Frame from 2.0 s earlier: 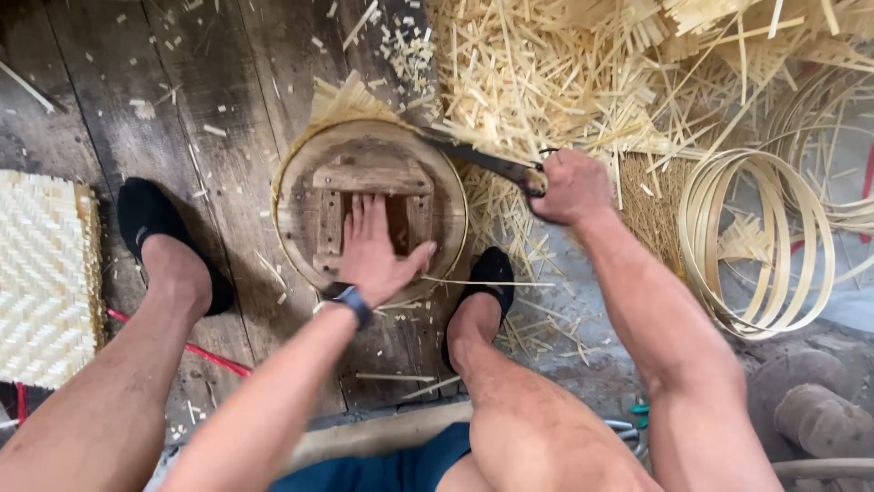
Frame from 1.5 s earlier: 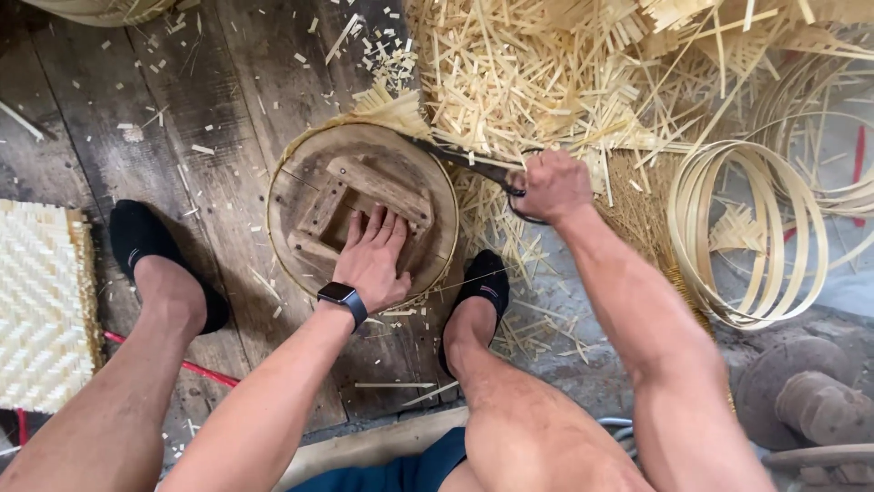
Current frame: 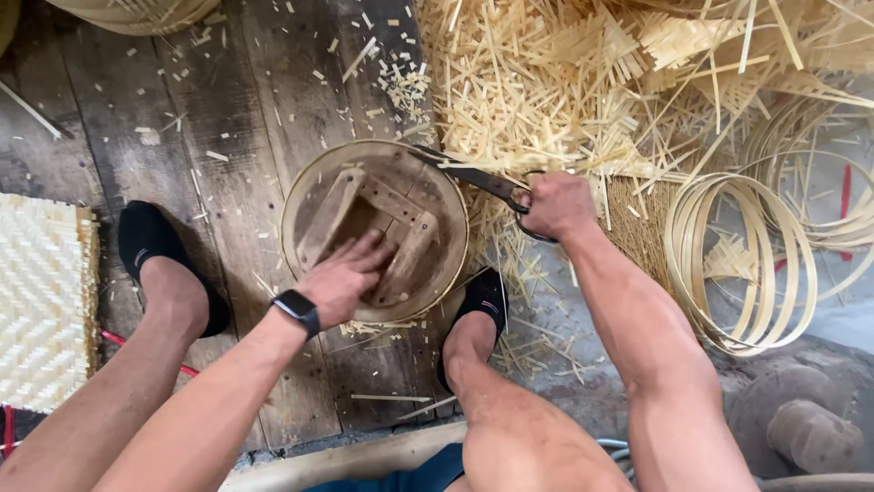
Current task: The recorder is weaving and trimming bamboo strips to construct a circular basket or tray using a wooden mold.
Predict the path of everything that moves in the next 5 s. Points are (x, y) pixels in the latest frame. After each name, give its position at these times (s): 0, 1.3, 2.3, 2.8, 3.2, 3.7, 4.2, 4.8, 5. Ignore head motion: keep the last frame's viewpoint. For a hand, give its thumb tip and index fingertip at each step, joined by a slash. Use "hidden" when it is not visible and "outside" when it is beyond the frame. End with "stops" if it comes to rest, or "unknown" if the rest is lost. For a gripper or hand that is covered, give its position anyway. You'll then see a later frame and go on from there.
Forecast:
large black scissors: (492, 183) (534, 180) stops
round wooden mold: (374, 231) (409, 231) (384, 228) (370, 235) (374, 217) (342, 215) (397, 252) (449, 285) (454, 282)
round woven bamboo tray: (374, 231) (407, 223) (385, 222) (365, 234) (368, 221) (329, 225) (362, 233) (289, 192) (307, 197)
left hand: (365, 301)/(380, 276) (467, 175)/(452, 166) (334, 168)/(322, 165) (293, 257)/(288, 259) (329, 280)/(326, 282) (306, 262)/(294, 257) (404, 278)/(356, 223) (216, 223)/(246, 223) (272, 260)/(288, 257)
right hand: (520, 200)/(535, 198) (476, 232)/(479, 235) (504, 209)/(503, 208) (454, 267)/(459, 261) (455, 260)/(460, 259) (456, 225)/(478, 205) (459, 197)/(437, 186) (558, 274)/(517, 246) (558, 274)/(516, 250)

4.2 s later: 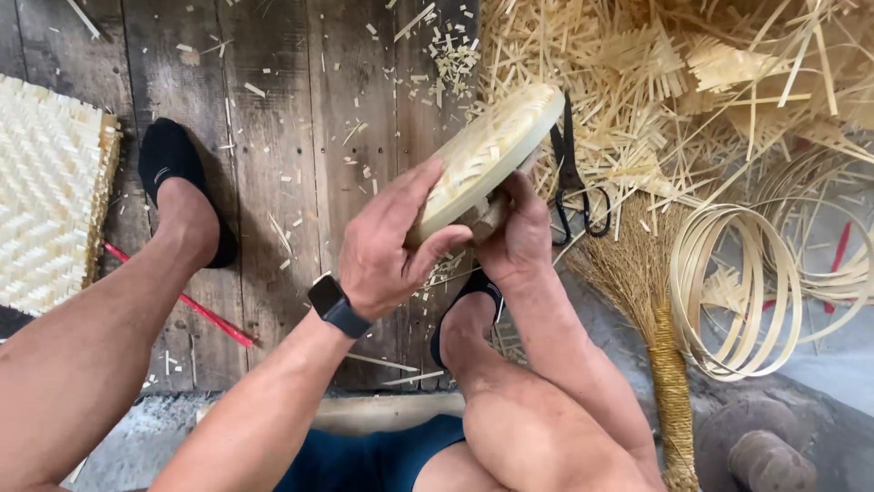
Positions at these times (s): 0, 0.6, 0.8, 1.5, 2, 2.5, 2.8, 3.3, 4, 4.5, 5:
round wooden mold: (494, 191) (504, 249) (509, 247) (529, 271) (468, 220) (396, 195) (371, 189) (371, 189) (371, 189) (371, 189) hidden
round woven bamboo tray: (485, 157) (344, 132) (361, 142) outside outside outside hidden hidden hidden hidden hidden
square woven bamboo mat: (44, 194) (44, 194) (44, 194) (44, 194) (44, 194) (44, 194) outside outside outside outside (398, 172)
left hand: (459, 234)/(428, 168) (250, 153)/(277, 161) (295, 204)/(309, 205) (414, 40)/(413, 36) (296, 128)/(286, 101) (119, 242)/(78, 242) (95, 234)/(88, 233) (147, 209)/(80, 205) (164, 198)/(124, 190) (83, 231)/(85, 175) (371, 270)/(370, 240)
right hand: (513, 172)/(487, 159) (583, 271)/(544, 239) (582, 271)/(542, 241) (589, 303)/(550, 280) (540, 221)/(501, 201) (476, 247)/(473, 243) (453, 261)/(451, 272) (456, 263)/(454, 275) (460, 264)/(458, 276) (498, 225)/(491, 222) (474, 205)/(486, 191)

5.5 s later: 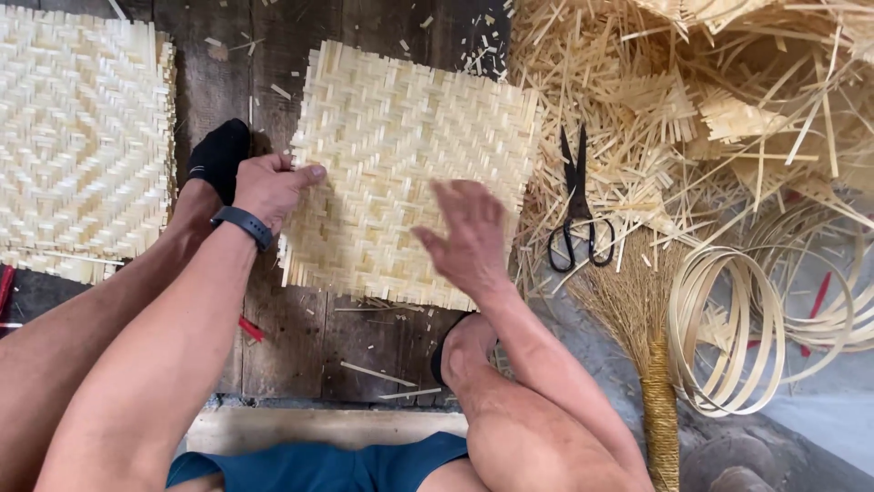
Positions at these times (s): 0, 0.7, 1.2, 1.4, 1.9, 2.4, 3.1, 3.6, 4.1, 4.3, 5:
square woven bamboo mat: (407, 174) (404, 159) (408, 155) (402, 158) (421, 172) stops
thin bamboo hoop: hidden hidden hidden hidden (845, 340) (712, 201) outside outside stops
thin bamboo hoop: hidden hidden hidden hidden hidden hidden hidden (769, 334) (840, 253) (610, 171) (468, 206)
left hand: (320, 167)/(306, 174) (332, 178)/(310, 183) (326, 162)/(306, 154) (323, 159)/(292, 130) (329, 94)/(323, 88) (535, 129)/(559, 146) (459, 203)/(461, 190) (430, 203)/(436, 197) (538, 162)/(551, 177) (439, 77)/(483, 100) (336, 111)/(332, 153)
right hand: (421, 223)/(452, 181) (417, 232)/(422, 188) (667, 248)/(709, 243) (687, 351)/(738, 353) (753, 382)/(767, 386) (608, 352)/(620, 345) outside (708, 369)/(720, 361) (687, 362)/(695, 347) (625, 318)/(653, 287) (650, 152)/(614, 186)

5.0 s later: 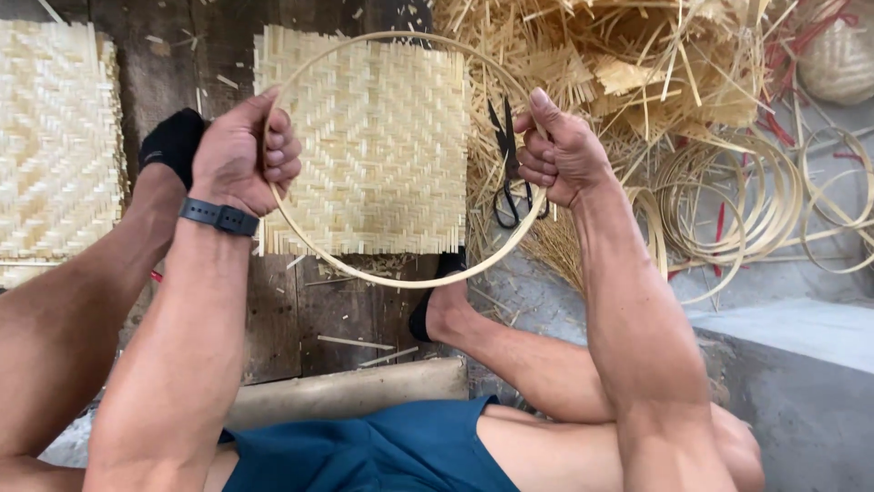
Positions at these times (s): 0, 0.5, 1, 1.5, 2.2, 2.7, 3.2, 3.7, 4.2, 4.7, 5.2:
square woven bamboo mat: (361, 144) (361, 144) (361, 144) (361, 144) (361, 144) (361, 144) (361, 144) (365, 131) (369, 122) (358, 144) (360, 135)
thin bamboo hoop: (406, 160) (398, 154) (369, 146) (355, 136) (352, 149) (349, 161) (353, 151) (380, 134) (375, 119) (361, 140) (364, 133)
left hand: (268, 85)/(270, 124) (260, 94)/(262, 125) (235, 108)/(246, 105) (252, 128)/(243, 106) (254, 148)/(242, 135) (251, 155)/(241, 141) (256, 158)/(248, 152) (379, 55)/(376, 27) (379, 41)/(371, 43) (367, 49)/(344, 65) (310, 53)/(295, 77)
right hand: (543, 91)/(523, 128) (538, 103)/(537, 155) (483, 124)/(466, 133) (455, 131)/(460, 119) (446, 156)/(450, 149) (443, 158)/(450, 152) (450, 162)/(454, 157) (318, 246)/(337, 182) (384, 69)/(396, 42) (433, 75)/(424, 105) (425, 103)/(433, 104)

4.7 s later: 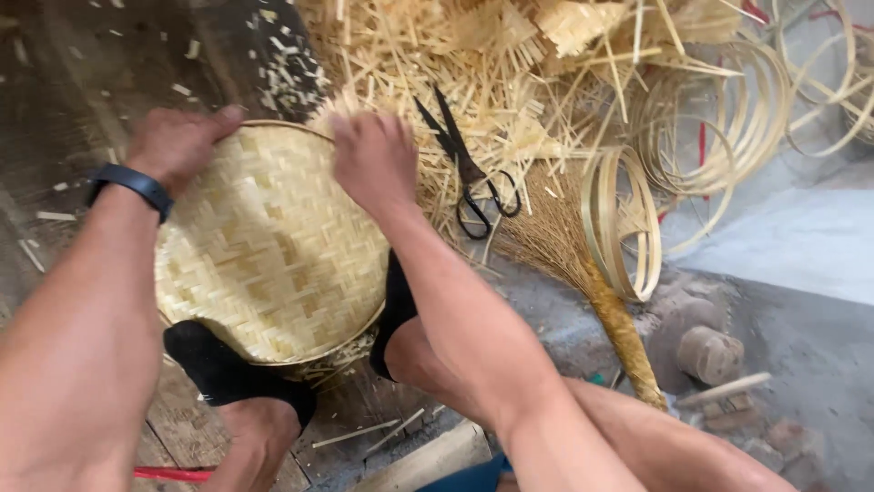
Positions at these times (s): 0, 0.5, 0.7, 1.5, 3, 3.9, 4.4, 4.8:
large black scissors: (468, 168) (468, 168) (468, 168) (468, 168) (446, 189) (403, 206) (410, 201) (402, 194)
square woven bamboo mat: (273, 241) (271, 231) (275, 238) (282, 236) (286, 289) (289, 288) (288, 299) (281, 296)
thin bamboo hoop: (273, 242) (273, 232) (275, 240) (282, 236) (274, 294) (281, 287) stops
left hand: (237, 113)/(221, 136) (169, 142)/(169, 169) (160, 139)/(157, 183) (129, 240)/(122, 240) (336, 232)/(235, 212) (355, 277)/(312, 218) (347, 304)/(335, 236) (335, 325)/(329, 252)
right hand: (332, 119)/(337, 148) (334, 163)/(345, 152) (265, 354)/(249, 304) (462, 191)/(472, 178) (457, 225)/(474, 201) (424, 218)/(442, 214) (431, 208)/(444, 202) (439, 203)/(454, 204)

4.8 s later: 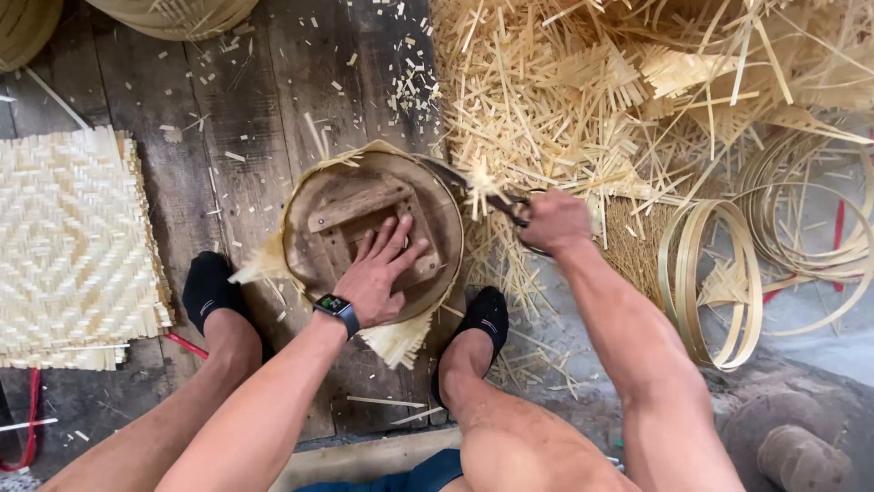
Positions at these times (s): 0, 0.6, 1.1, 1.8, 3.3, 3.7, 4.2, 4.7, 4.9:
square woven bamboo mat: (369, 243) (373, 240) (373, 235) (367, 232) (372, 229) (378, 227) (382, 231) (377, 234) (380, 238)
left hand: (405, 294)/(418, 229) (430, 289)/(398, 223) (405, 306)/(406, 235) (431, 268)/(386, 207) (434, 260)/(386, 216) (433, 271)/(389, 211) (421, 291)/(401, 219) (394, 305)/(406, 233) (394, 310)/(410, 238)
right hand: (530, 218)/(544, 222) (510, 213)/(526, 212) (515, 204)/(531, 209) (509, 216)/(531, 206) (506, 218)/(527, 207) (515, 208)/(528, 204) (515, 207)/(530, 204) (513, 213)/(531, 213) (489, 214)/(515, 199)

